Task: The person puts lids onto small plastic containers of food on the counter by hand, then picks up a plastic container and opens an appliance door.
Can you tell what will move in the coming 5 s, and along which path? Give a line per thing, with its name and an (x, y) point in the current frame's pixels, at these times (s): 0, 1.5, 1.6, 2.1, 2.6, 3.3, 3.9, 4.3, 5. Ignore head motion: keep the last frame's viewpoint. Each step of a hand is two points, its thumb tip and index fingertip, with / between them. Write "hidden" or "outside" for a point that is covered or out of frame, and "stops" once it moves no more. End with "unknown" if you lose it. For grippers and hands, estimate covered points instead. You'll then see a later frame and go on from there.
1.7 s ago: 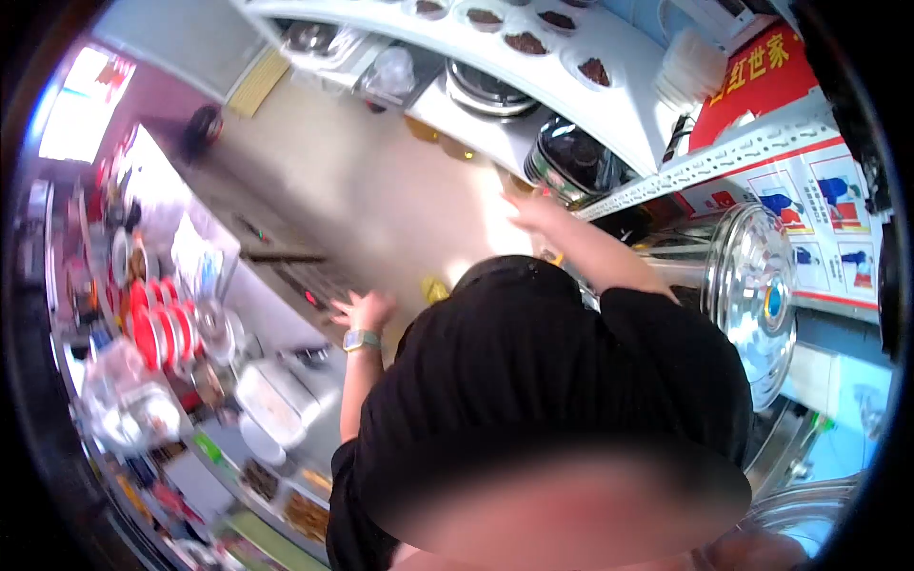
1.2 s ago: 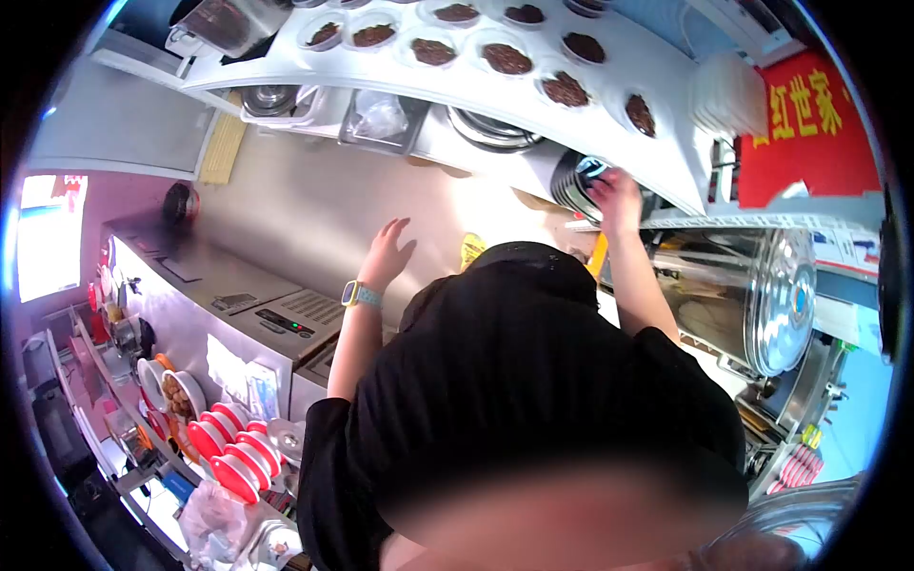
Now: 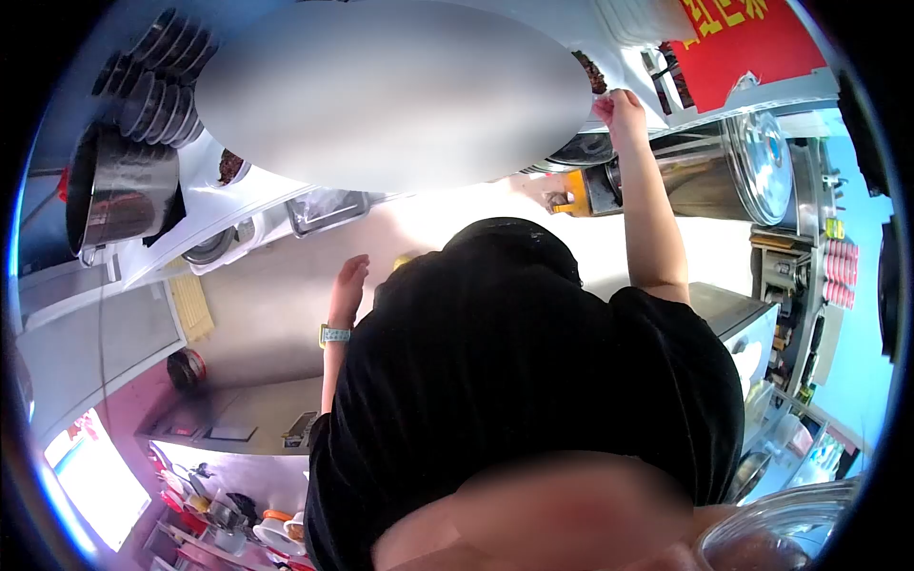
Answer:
small plastic container of dark sauce: (590, 74) (575, 68) stops
small plastic container of dark sauce: hidden hidden hidden (518, 82) (508, 114) (522, 77) (519, 74) (506, 89) (506, 89)
left hand: (363, 268)/(366, 259) (384, 275)/(385, 266) (385, 278)/(386, 269) (387, 286)/(389, 277) (386, 291)/(388, 282) (386, 296)/(387, 287) (387, 295)/(389, 287) (385, 295)/(386, 286) (282, 313)/(289, 303)
right hand: (612, 91)/(607, 93) (607, 76)/(600, 88) (593, 87)/(585, 104) (554, 93)/(549, 97) (546, 114)/(547, 121) (556, 99)/(555, 105) (550, 96)/(547, 100) (537, 123)/(527, 139) (466, 204)/(464, 199)

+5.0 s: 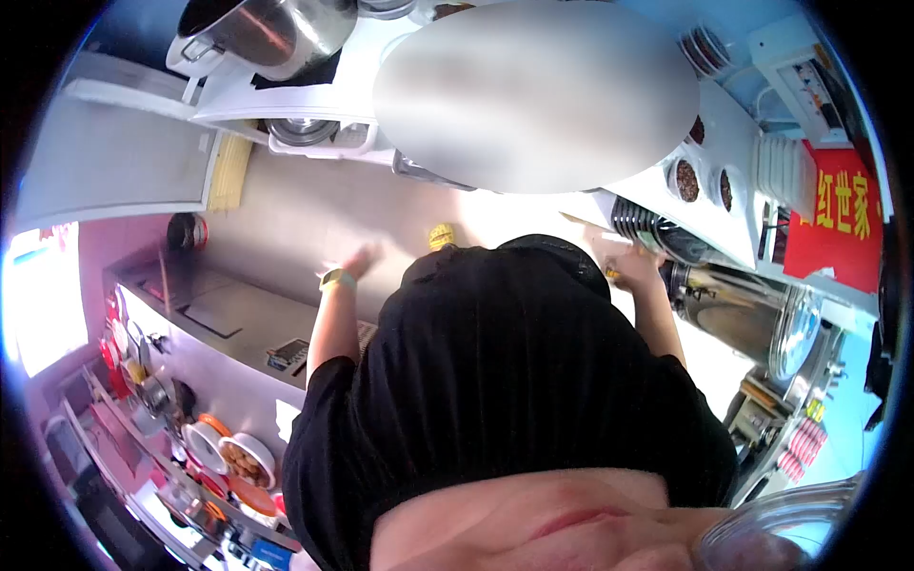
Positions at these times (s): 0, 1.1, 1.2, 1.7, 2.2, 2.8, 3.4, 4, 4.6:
small plastic container of chili sauce: hidden hidden hidden (491, 76) (497, 84) (492, 85) (505, 90) (600, 245) (621, 260)
left hand: (365, 238)/(373, 233) (347, 254)/(351, 254) (348, 249)/(351, 246) (363, 245)/(369, 243) (355, 255)/(359, 252) (361, 248)/(365, 247) (372, 243)/(377, 242) (560, 232)/(570, 230) (608, 266)/(608, 263)
right hand: (607, 245)/(601, 238) (611, 83)/(615, 96) (578, 71)/(577, 82) (516, 99)/(509, 105) (522, 127)/(514, 135) (523, 120)/(513, 130) (534, 130)/(525, 139) (612, 261)/(607, 277) (645, 251)/(635, 252)

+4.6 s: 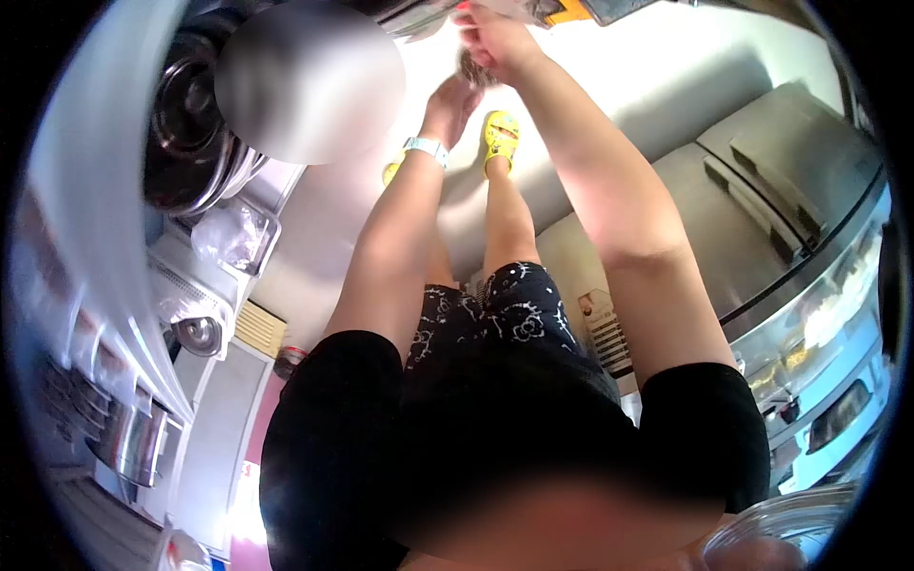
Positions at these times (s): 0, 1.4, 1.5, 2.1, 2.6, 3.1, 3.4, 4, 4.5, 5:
small plastic container of chili sauce: (476, 67) (494, 52) (498, 60) (493, 43) (604, 191) (412, 481) (245, 434) (253, 425) (316, 447) (291, 398)
left hand: (474, 95)/(476, 84) (475, 73)/(479, 66) (476, 79)/(480, 71) (470, 63)/(476, 60) (554, 204)/(566, 182) (345, 477)/(360, 457) (236, 438)/(239, 423) (271, 445)/(266, 422) (340, 462)/(331, 450) (305, 417)/(302, 402)
right hand: (483, 13)/(473, 32) (534, 82)/(519, 89) (554, 95)/(540, 101) (495, 67)/(480, 79) (704, 316)/(689, 302) (625, 452)/(625, 415) (382, 416)/(372, 381) (258, 412)/(256, 383) (245, 327)/(243, 312) (221, 263)/(197, 244)

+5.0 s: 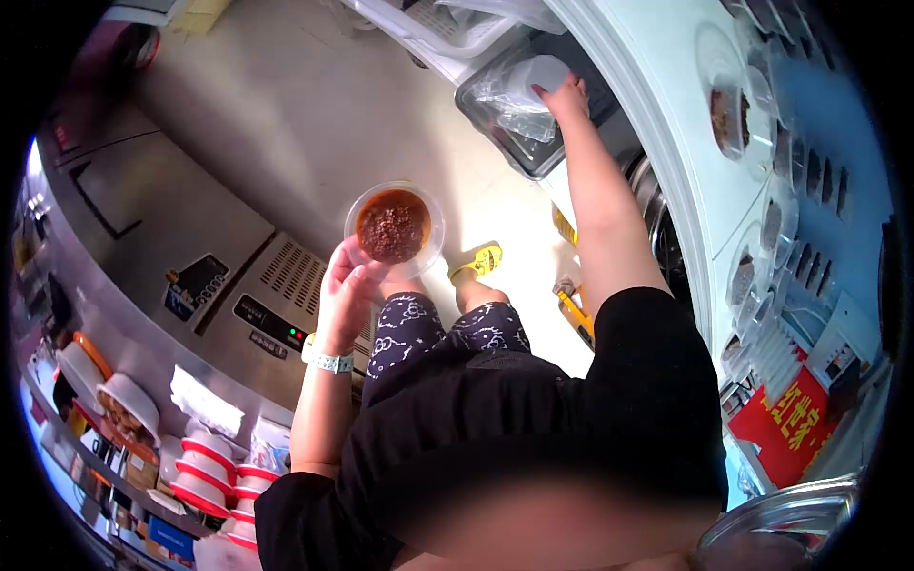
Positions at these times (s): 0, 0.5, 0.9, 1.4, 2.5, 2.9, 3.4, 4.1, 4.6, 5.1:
small plastic container of chili sauce: (394, 227) (396, 193) (463, 205) (591, 292) (638, 350) (655, 343) (679, 337) (690, 387) (773, 382) (832, 302)
clear round plastic lid: (540, 79) (553, 79) (543, 215) (598, 287) (645, 347) (661, 339) (683, 335) (695, 384) (776, 380) (836, 300)
left hand: (362, 266)/(363, 237) (362, 225)/(365, 201) (412, 225)/(425, 184) (571, 308)/(576, 236) (665, 319)/(667, 278) (683, 342)/(669, 291) (704, 350)/(676, 302) (714, 376)/(682, 344) (777, 381)/(769, 368) (841, 296)/(836, 282)
right hand: (533, 87)/(570, 71) (561, 76)/(587, 73) (579, 196)/(568, 182) (653, 269)/(652, 242) (706, 340)/(678, 305) (709, 331)/(685, 297) (725, 340)/(698, 294) (737, 390)/(725, 355) (789, 399)/(790, 373) (801, 276)/(799, 272)

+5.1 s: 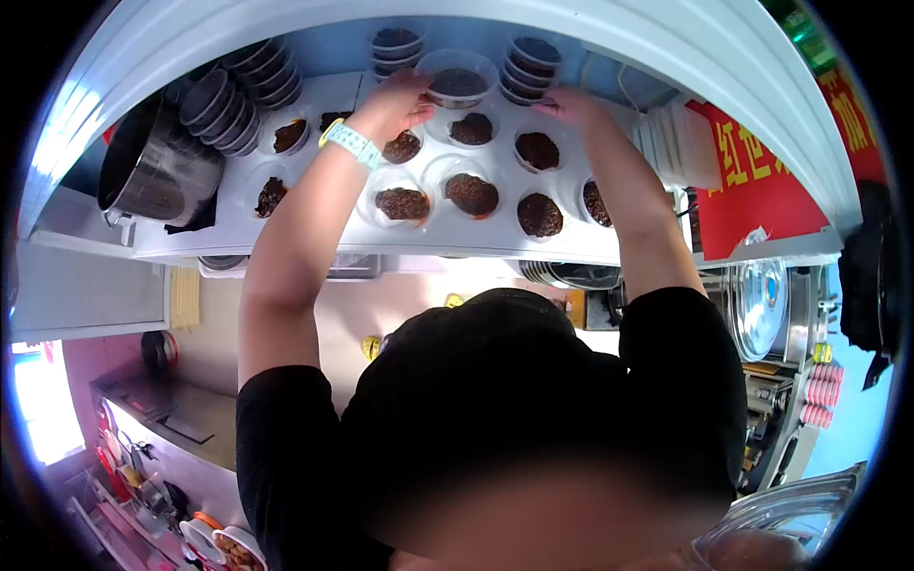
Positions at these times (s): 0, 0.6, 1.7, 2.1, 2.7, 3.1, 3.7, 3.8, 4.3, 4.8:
small plastic container of chili sauce: (270, 196) (270, 196) (270, 196) (270, 196) (270, 196) (270, 196) (264, 220) (266, 222) (279, 238) (406, 344)
left hand: (430, 78)/(429, 81) (439, 90)/(435, 84) (488, 76)/(487, 68) (184, 444)/(172, 459) (199, 320)/(174, 302) (270, 223)/(226, 199) (259, 242)/(219, 212) (257, 246)/(223, 215) (264, 274)/(226, 225) (388, 313)/(408, 315)
right hand: (542, 87)/(538, 88) (548, 80)/(546, 81) (553, 82)/(550, 83) (561, 105)/(555, 99) (350, 297)/(346, 293) (301, 240)/(299, 233) (309, 219)/(304, 213) (311, 222)/(307, 216) (310, 237)/(312, 227) (430, 363)/(430, 343)

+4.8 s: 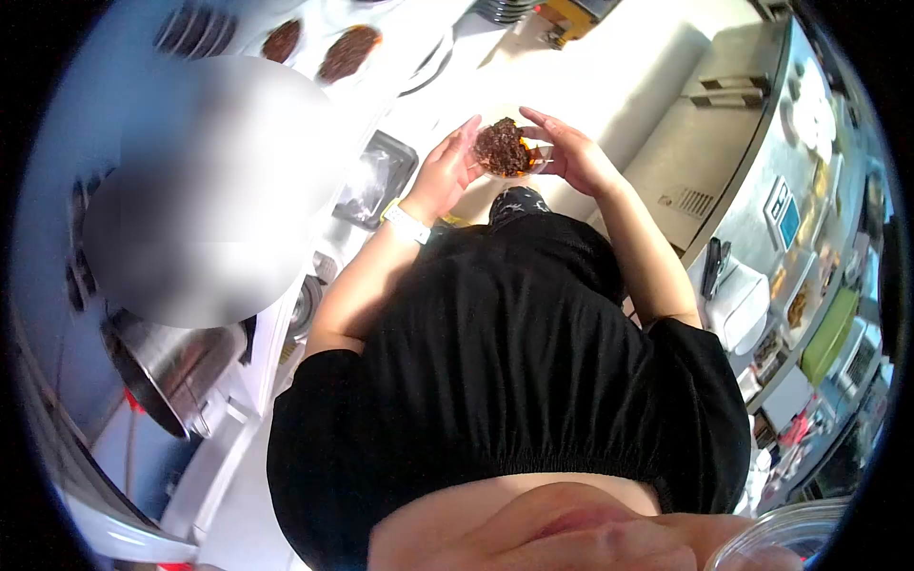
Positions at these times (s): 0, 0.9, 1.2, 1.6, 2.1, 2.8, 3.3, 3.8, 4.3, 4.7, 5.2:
small plastic container of chili sauce: (506, 147) (540, 35) (538, 34) (542, 34) hidden hidden (530, 64) (424, 197) (391, 268) (390, 273) (382, 266)
left hand: (460, 132)/(476, 116) (535, 28)/(529, 22) (538, 24)/(532, 19) (540, 21)/(532, 15) (539, 17)/(531, 11) (542, 14)/(534, 9) (520, 59)/(512, 55) (408, 213)/(402, 204) (381, 296)/(373, 289) (378, 301)/(373, 292) (369, 297)/(363, 287)
right hand: (550, 121)/(524, 113) (527, 3)/(529, 9) (534, 3)/(534, 9) (537, 3)/(536, 7) (538, 3)/(535, 9) (540, 9)/(535, 13) (585, 101)/(578, 102) (404, 146)/(401, 143) (332, 191)/(329, 190) (338, 176)/(336, 174) (343, 166)/(343, 164)

